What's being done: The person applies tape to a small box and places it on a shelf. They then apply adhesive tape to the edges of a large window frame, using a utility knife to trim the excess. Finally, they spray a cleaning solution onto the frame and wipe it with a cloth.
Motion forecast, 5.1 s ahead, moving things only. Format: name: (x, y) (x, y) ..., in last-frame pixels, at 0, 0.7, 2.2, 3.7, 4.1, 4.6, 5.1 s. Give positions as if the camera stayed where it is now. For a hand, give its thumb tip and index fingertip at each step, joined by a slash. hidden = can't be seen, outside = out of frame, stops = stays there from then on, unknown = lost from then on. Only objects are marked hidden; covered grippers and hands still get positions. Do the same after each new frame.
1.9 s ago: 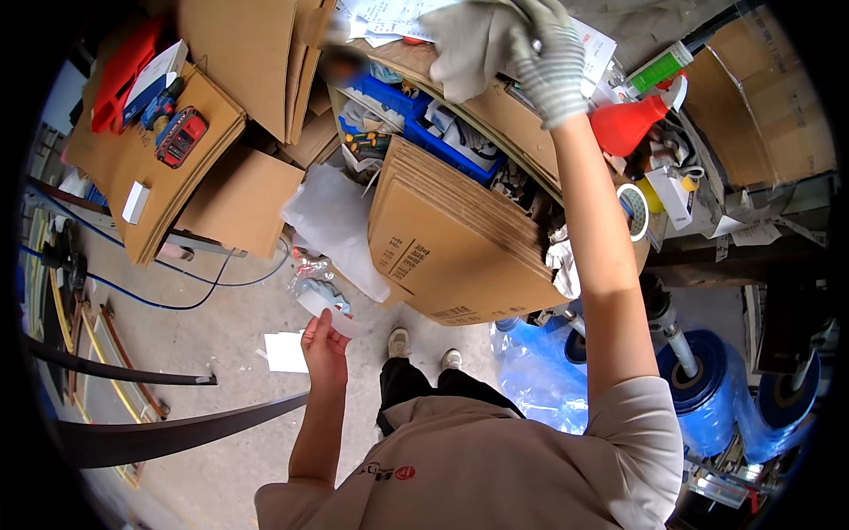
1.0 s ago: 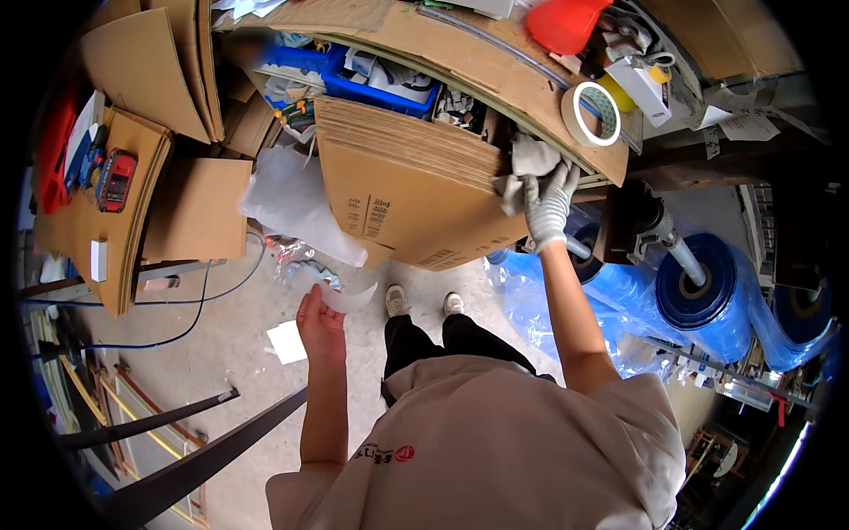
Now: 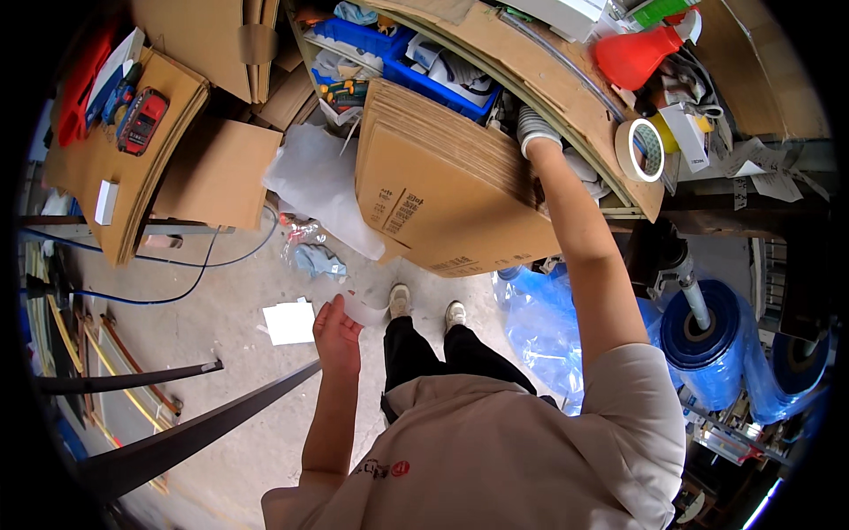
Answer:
white paper label strip: (363, 311) (375, 235) (361, 274) outside outside outside outside
small translucent plastic piece: hidden (421, 210) (463, 199) outside hidden hidden hidden
left hand: (337, 300)/(343, 294) (374, 237)/(388, 231) (360, 281)/(377, 279) outside outside outside outside
right hand: (527, 91)/(537, 80) (463, 214)/(457, 197) (474, 206)/(473, 195) outside outside outside outside

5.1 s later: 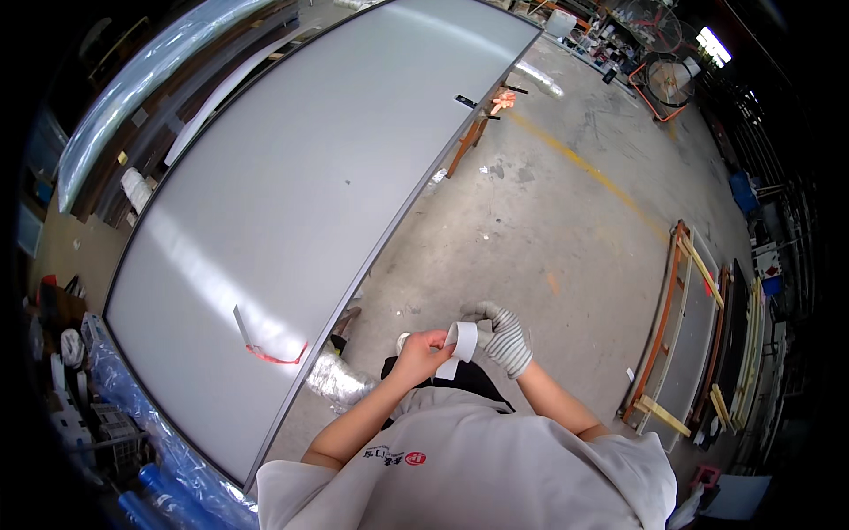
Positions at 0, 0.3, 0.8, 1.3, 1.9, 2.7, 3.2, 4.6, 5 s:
white paper label strip: (460, 341) (436, 245) (430, 138) (438, 129) stops
metal blade with red ribbon: (241, 325) (241, 325) (241, 325) (241, 325) (241, 325) (241, 325) (239, 375) (456, 103) (461, 115)
left hand: (453, 349)/(454, 339) (423, 267)/(423, 267) (420, 151)/(413, 151) (419, 166)/(410, 168) (408, 179)/(405, 183) (410, 197)/(407, 203) (270, 388)/(264, 406) (464, 138)/(462, 140) (470, 143)/(468, 145)
right hand: (464, 330)/(463, 312) (443, 231)/(446, 226) (438, 125)/(443, 116) (463, 112)/(460, 110) (466, 132)/(463, 125) (458, 125)/(460, 123) (461, 153)/(460, 153) (465, 108)/(455, 109) (466, 119)/(460, 117)

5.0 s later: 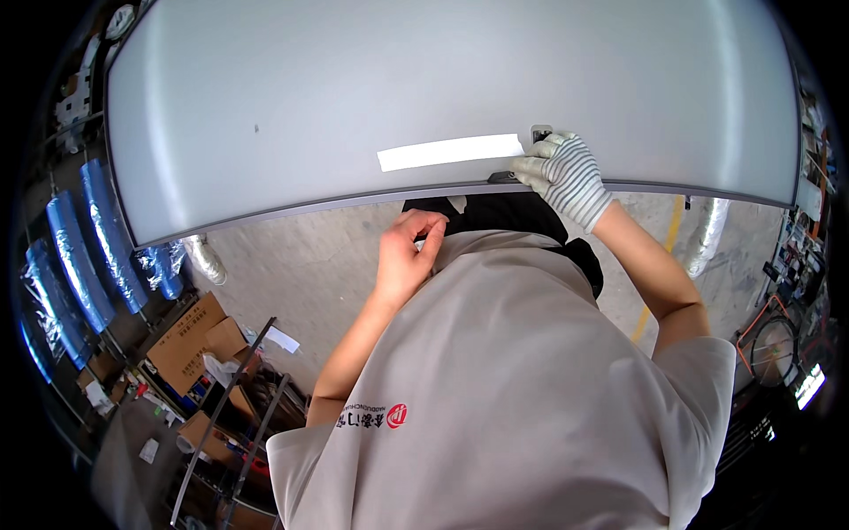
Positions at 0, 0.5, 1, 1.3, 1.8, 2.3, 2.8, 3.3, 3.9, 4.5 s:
metal blade with red ribbon: (504, 176) (500, 178) (500, 174) (499, 174) (509, 173) (506, 174) (503, 174) (488, 170) (613, 147) (564, 167)
left hand: (442, 226)/(442, 223) (439, 222)/(441, 217) (441, 221)/(442, 218) (439, 220)/(440, 218) (440, 219)/(441, 217) (443, 220)/(444, 218) (446, 221)/(446, 220) (442, 221)/(443, 217) (544, 227)/(558, 202) (480, 203)/(485, 184)
right hand: (523, 176)/(517, 166) (516, 172)/(512, 164) (522, 175)/(505, 162) (520, 176)/(506, 167) (522, 175)/(512, 166) (515, 173)/(510, 167) (519, 175)/(509, 167) (514, 173)/(505, 167) (611, 161)/(615, 154) (566, 167)/(563, 153)

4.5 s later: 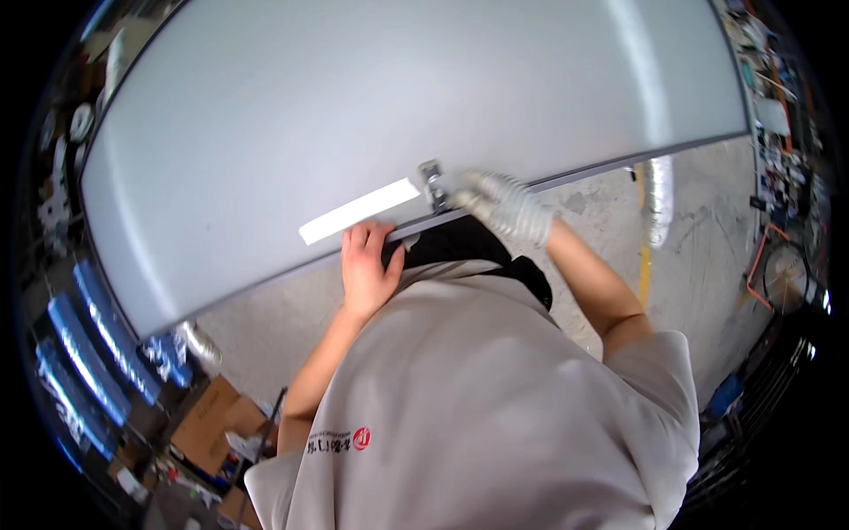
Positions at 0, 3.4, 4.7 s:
metal blade with red ribbon: (451, 195) (241, 371) (123, 289)
right hand: (464, 191)/(465, 177) (241, 375)/(253, 374) (124, 298)/(129, 292)

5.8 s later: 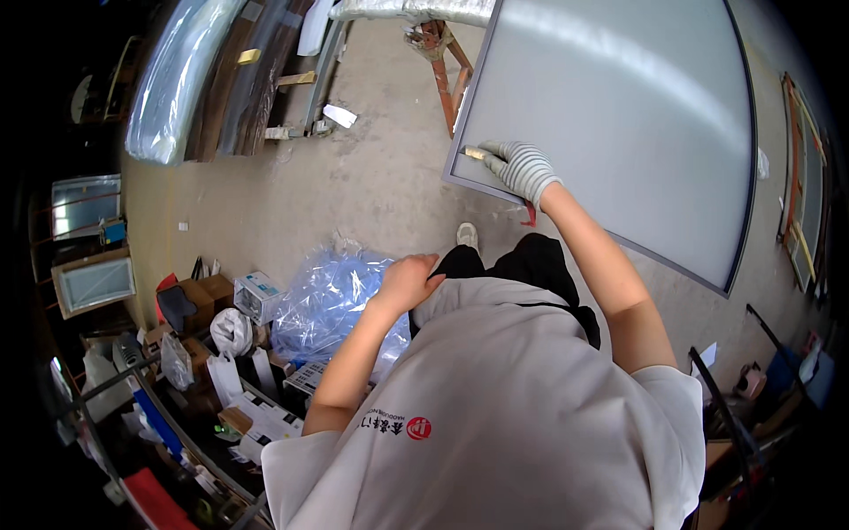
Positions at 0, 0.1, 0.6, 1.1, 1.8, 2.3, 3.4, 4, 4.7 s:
metal blade with red ribbon: (476, 154) (466, 168) (458, 163) (457, 164) (460, 168) (654, 224) (715, 214) (709, 173) hidden
left hand: (443, 277)/(437, 258) (438, 254)/(433, 234) (440, 221)/(431, 206) (443, 217)/(432, 206) (450, 194)/(445, 182) (541, 203)/(544, 196) (695, 219)/(710, 193) (696, 222)/(710, 198) (709, 222)/(717, 199)
right hand: (488, 160)/(484, 146) (475, 171)/(473, 164) (467, 160)/(469, 163) (466, 162)/(471, 162) (474, 169)/(477, 167) (659, 238)/(649, 236) (723, 219)/(714, 215) (714, 161)/(707, 162) (725, 184)/(715, 179)

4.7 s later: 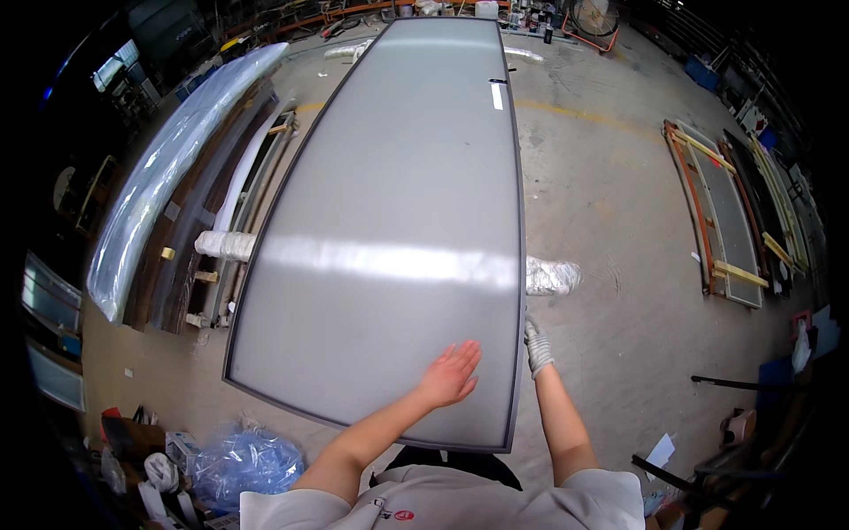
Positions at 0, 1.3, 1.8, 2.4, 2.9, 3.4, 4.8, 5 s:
right hand: (526, 320)/(523, 318) outside outside outside unknown

